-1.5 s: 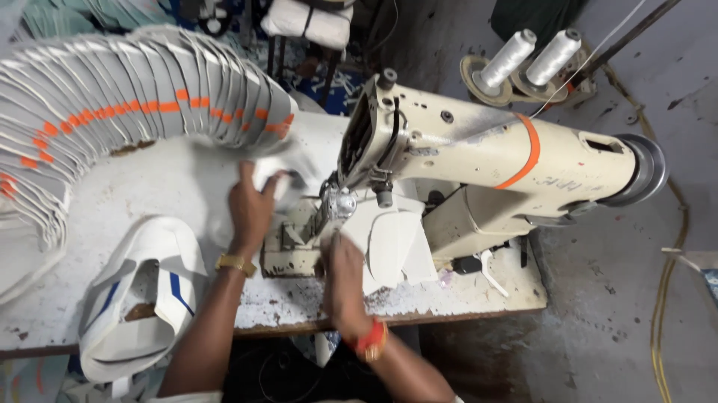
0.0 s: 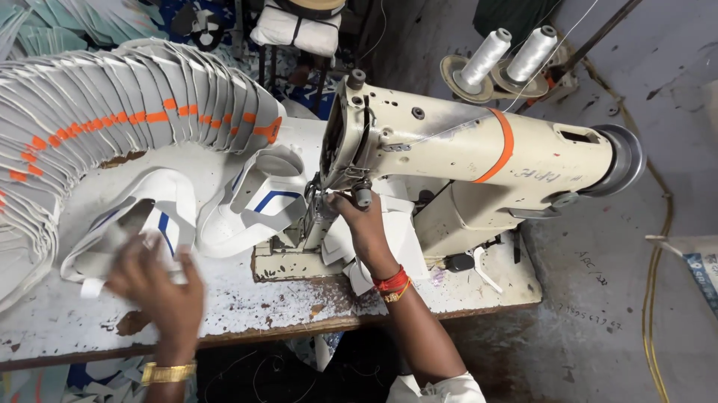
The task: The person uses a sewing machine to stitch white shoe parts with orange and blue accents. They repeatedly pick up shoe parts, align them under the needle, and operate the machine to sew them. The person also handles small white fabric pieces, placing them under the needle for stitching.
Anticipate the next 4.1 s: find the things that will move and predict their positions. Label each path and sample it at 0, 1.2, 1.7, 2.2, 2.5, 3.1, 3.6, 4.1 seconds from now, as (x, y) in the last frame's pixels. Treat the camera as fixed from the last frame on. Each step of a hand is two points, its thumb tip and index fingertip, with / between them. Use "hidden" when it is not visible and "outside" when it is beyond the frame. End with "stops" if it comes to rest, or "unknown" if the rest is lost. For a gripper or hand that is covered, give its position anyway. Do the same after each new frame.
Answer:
left hand: (186, 250)/(164, 238) (269, 282)/(266, 267) (269, 283)/(266, 268) (268, 283)/(264, 269) (267, 284)/(264, 269) (266, 286)/(262, 272) (270, 282)/(269, 268) (368, 284)/(358, 284)
right hand: (333, 198)/(331, 196) (327, 198)/(331, 192) (323, 194)/(327, 187) (331, 193)/(332, 194) (342, 198)/(341, 198) (326, 239)/(332, 238) (320, 298)/(321, 301) (439, 366)/(432, 372)

